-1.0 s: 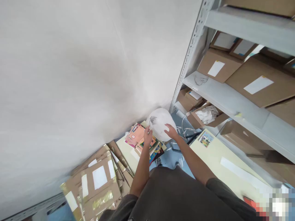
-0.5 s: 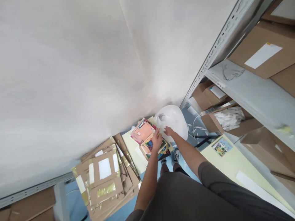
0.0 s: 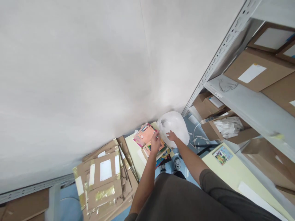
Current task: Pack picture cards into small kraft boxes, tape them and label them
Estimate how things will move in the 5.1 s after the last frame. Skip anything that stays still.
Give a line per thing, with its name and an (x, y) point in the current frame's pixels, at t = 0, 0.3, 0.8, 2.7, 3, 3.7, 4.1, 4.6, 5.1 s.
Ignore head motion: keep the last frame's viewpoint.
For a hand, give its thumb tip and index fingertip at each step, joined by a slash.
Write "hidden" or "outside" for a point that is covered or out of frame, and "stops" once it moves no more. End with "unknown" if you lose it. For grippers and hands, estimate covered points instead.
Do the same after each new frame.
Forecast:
pack of picture cards: (223, 155) (223, 155) (223, 155) (223, 155) (223, 155) (223, 155) (223, 155) (219, 148) (227, 155)
left hand: (160, 134)/(159, 130) (156, 139)/(156, 136) (171, 131)/(167, 123) unknown
right hand: (168, 136)/(166, 134) (166, 136)/(165, 133) (177, 133)/(175, 131) unknown

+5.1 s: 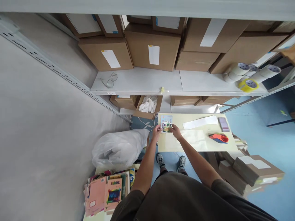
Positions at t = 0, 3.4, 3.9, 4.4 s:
pack of picture cards: (166, 123) (177, 133) (165, 125) (169, 129)
translucent bubble wrap sheet: (185, 139) (176, 133) (165, 125) (168, 128)
left hand: (162, 129)/(161, 126) (173, 139)/(172, 135) (162, 131)/(162, 125) (165, 136)/(163, 129)
right hand: (169, 128)/(169, 126) (176, 141)/(175, 137) (167, 128)/(166, 125) (174, 133)/(172, 127)

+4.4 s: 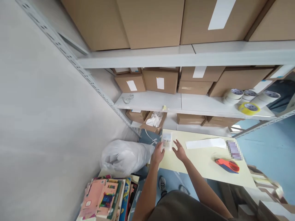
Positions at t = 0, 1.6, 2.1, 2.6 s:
pack of picture cards: (167, 141) (163, 189) stops
translucent bubble wrap sheet: (167, 141) (163, 189) stops
left hand: (163, 149)/(163, 142) outside outside outside
right hand: (173, 148)/(172, 141) outside outside outside

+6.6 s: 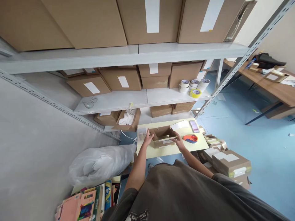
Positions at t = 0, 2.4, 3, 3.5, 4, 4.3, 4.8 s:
small kraft box with white labels: (163, 136) (167, 142) (166, 146) (164, 144) (166, 143) stops
orange and blue tape dispenser: (190, 138) (190, 138) (190, 137) (187, 137) (188, 137) (177, 134) (170, 140)
left hand: (154, 134)/(149, 128) (160, 138)/(157, 132) (159, 142)/(154, 137) (158, 140)/(152, 136) (159, 140)/(154, 136) (160, 139)/(156, 135) (161, 139)/(156, 136)

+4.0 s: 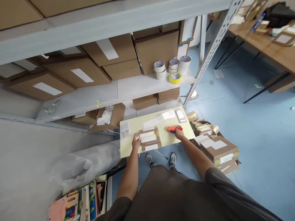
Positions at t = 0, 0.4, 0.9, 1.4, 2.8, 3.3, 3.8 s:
orange and blue tape dispenser: (174, 129) (159, 130) (151, 137) (151, 137) (157, 135) stops
left hand: (140, 137)/(135, 133) (141, 137)/(137, 133) (141, 137)/(136, 134) (142, 130)/(144, 133) (134, 139)/(133, 139) (138, 139)/(137, 139) (140, 134)/(139, 134)
right hand: (174, 133)/(175, 131) (158, 135)/(158, 130) (150, 143)/(151, 135) (150, 143)/(150, 136) (155, 139)/(159, 137) stops

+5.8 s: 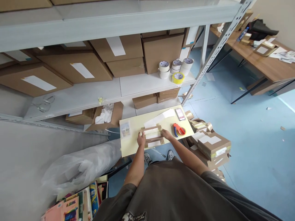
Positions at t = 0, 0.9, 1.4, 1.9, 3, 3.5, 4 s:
small kraft box with white labels: (153, 136) (151, 132) (151, 129) (154, 129) (154, 129) stops
left hand: (143, 132)/(141, 132) (145, 135)/(142, 132) (146, 135)/(141, 131) (151, 142)/(145, 134) (154, 138)/(150, 136) (153, 135)/(151, 134) (154, 139)/(151, 132)
right hand: (161, 131)/(163, 130) (161, 133)/(162, 125) (162, 131)/(163, 124) (168, 138)/(166, 129) (159, 136)/(157, 123) (161, 133)/(157, 123) (155, 128)/(155, 122)

